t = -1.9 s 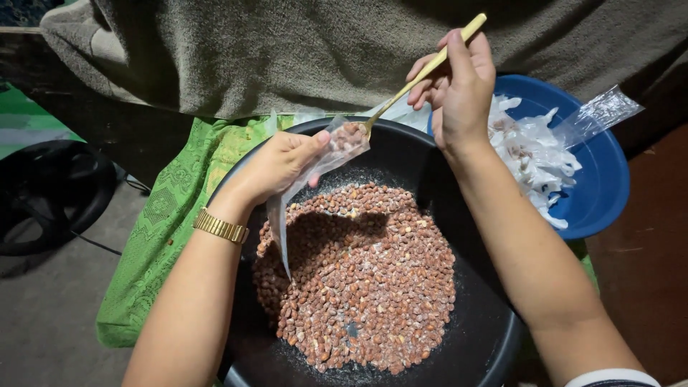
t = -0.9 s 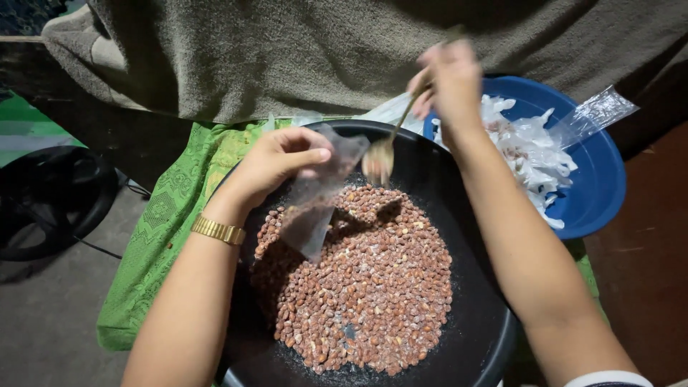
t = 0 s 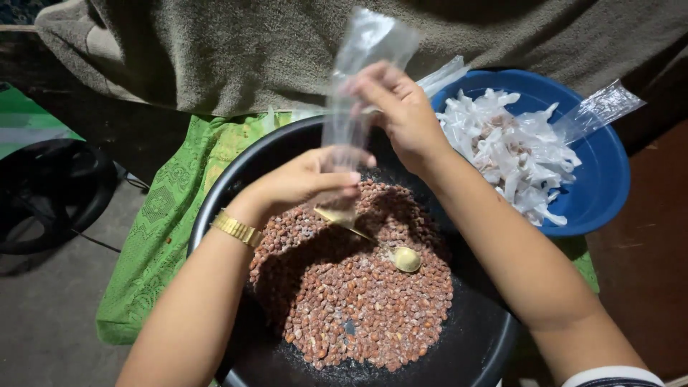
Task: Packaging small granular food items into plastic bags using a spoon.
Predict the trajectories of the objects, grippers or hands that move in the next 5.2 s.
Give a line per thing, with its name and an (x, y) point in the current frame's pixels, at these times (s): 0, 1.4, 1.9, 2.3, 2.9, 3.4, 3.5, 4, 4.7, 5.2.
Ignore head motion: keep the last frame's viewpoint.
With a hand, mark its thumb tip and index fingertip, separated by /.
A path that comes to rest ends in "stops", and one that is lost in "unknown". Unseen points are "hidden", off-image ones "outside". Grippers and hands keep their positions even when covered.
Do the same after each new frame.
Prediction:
small clear plastic bag with peanuts: (350, 120) (345, 158) (321, 153) (318, 144) (325, 113) (323, 121) (324, 125) (322, 123) (323, 118) hidden
left hand: (357, 184)/(375, 167) (332, 165)/(336, 156) (322, 128)/(323, 127) (321, 126)/(326, 118) (335, 124)/(322, 97) (324, 127)/(309, 90) (327, 130)/(309, 91) (329, 128)/(312, 89) (337, 137)/(315, 81) (315, 127)/(304, 98)
right hand: (357, 86)/(356, 90) (335, 147)/(328, 145) (326, 133)/(323, 118) (316, 134)/(329, 131) (337, 121)/(342, 119) (334, 128)/(337, 124) (334, 131)/(335, 125) (334, 135)/(333, 128) (328, 126)/(328, 121) (499, 47)/(504, 21)

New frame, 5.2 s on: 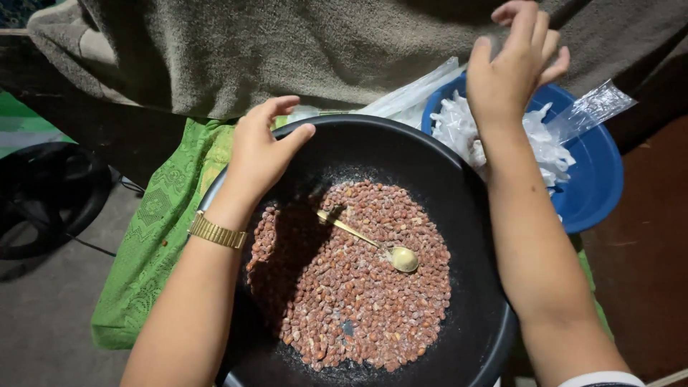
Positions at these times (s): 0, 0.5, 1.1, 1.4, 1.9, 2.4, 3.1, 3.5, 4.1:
empty clear plastic bag: hidden hidden hidden hidden (322, 69) (314, 75) (285, 135) (292, 130) (344, 128)
left hand: (310, 128)/(299, 100) (305, 167)/(282, 131) (292, 157)/(312, 123) (295, 156)/(312, 124) (303, 148)/(310, 115) (330, 100)/(340, 100) (246, 60)/(241, 49) (244, 68)/(247, 63) (318, 174)/(296, 63)
right hand: (490, 49)/(495, 24) (397, 122)/(389, 111) (300, 118)/(295, 112) (296, 121)/(300, 120) (366, 77)/(352, 32) (375, 98)/(362, 38) (339, 194)/(302, 188) (339, 150)/(332, 147) (351, 108)/(353, 90)

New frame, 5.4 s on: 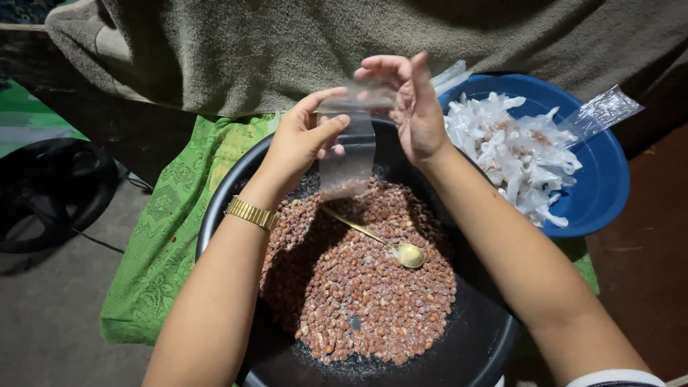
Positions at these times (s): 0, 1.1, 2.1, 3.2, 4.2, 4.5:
empty clear plastic bag: (347, 142) (357, 141) (350, 158) (347, 169) stops
left hand: (348, 121)/(348, 91) (351, 104)/(349, 105) (336, 114)/(341, 107) (343, 110)/(337, 130) (342, 103)/(337, 139) (342, 106)/(343, 110)
right hand: (422, 60)/(366, 66) (354, 91)/(354, 105) (347, 107)/(349, 99) (353, 106)/(342, 117) (350, 101)/(342, 122) (350, 108)/(346, 97)

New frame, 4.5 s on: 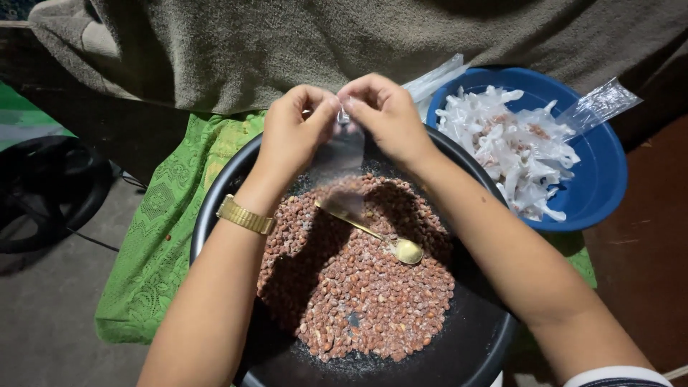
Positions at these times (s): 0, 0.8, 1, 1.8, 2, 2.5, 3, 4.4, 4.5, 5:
empty clear plastic bag: (342, 161) (338, 153) (349, 134) (352, 149) (359, 207) (356, 142) (349, 135) (344, 142) (349, 142) (350, 150)
left hand: (335, 101)/(336, 104) (332, 93)/(331, 115) (332, 91)/(341, 130) (347, 100)/(364, 132) (337, 101)/(348, 129) (349, 87)/(334, 138) (357, 113)/(350, 99) (343, 103)/(342, 94) (341, 96)/(346, 93) (341, 94)/(331, 117)
right hand: (343, 102)/(339, 91) (349, 92)/(350, 98) (362, 74)/(356, 94) (346, 88)/(344, 99) (331, 124)/(338, 135) (389, 61)/(379, 91) (353, 85)/(354, 86) (354, 96)/(356, 90) (352, 93)/(354, 91) (357, 84)/(372, 109)

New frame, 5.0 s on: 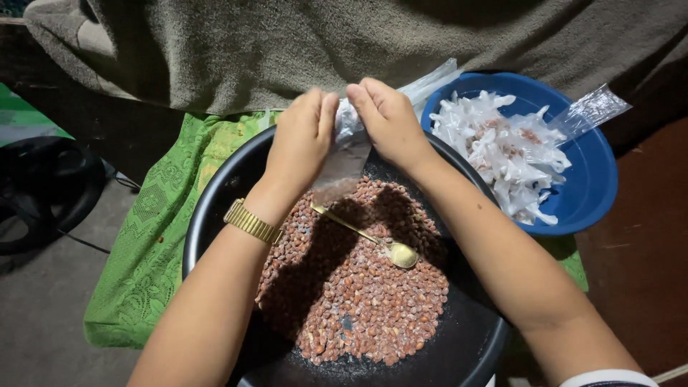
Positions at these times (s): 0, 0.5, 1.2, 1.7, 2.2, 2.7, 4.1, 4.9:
empty clear plastic bag: (344, 154) (354, 144) (336, 148) (339, 150) (336, 147) (336, 137) (300, 88) (348, 173)
left hand: (335, 98)/(326, 120) (339, 112)/(334, 117) (339, 106)/(328, 109) (345, 111)/(340, 105) (343, 105)/(342, 107) (338, 103)/(337, 114) (189, 67)/(213, 62) (361, 141)/(355, 149)
right hand: (351, 88)/(366, 113) (350, 99)/(352, 87) (350, 94)/(342, 86) (344, 98)/(342, 92) (345, 99)/(346, 102) (345, 105)/(348, 101) (380, 81)/(379, 84) (339, 106)/(355, 136)

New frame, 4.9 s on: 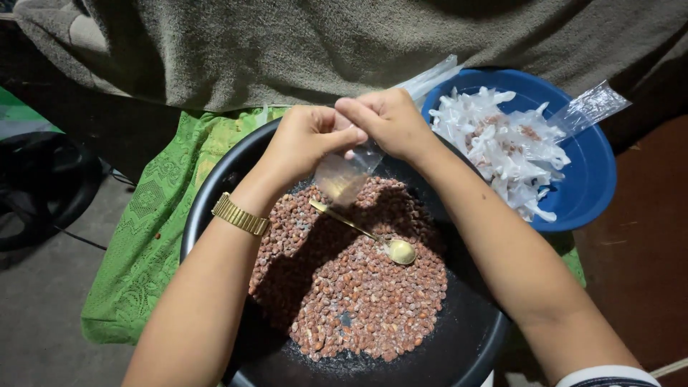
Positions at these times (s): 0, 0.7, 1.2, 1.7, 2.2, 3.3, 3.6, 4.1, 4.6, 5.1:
empty clear plastic bag: (347, 170) (344, 156) (333, 139) (346, 129) (355, 148) (358, 141) (345, 148) (317, 146) (332, 169) (334, 153)
left hand: (360, 138)/(355, 146) (340, 101)/(341, 91) (338, 90)/(324, 122) (344, 95)/(339, 115) (342, 103)/(343, 94) (348, 120)/(342, 91) (335, 104)/(327, 81) (311, 89)/(316, 71) (361, 158)/(359, 98) (331, 97)/(335, 92)
right hand: (338, 102)/(354, 133) (355, 89)/(353, 90) (350, 89)/(349, 115) (352, 91)/(347, 109) (352, 99)/(350, 94) (348, 104)/(352, 84) (359, 110)/(337, 102) (341, 125)/(340, 119) (341, 103)/(335, 101) (357, 109)/(348, 112)

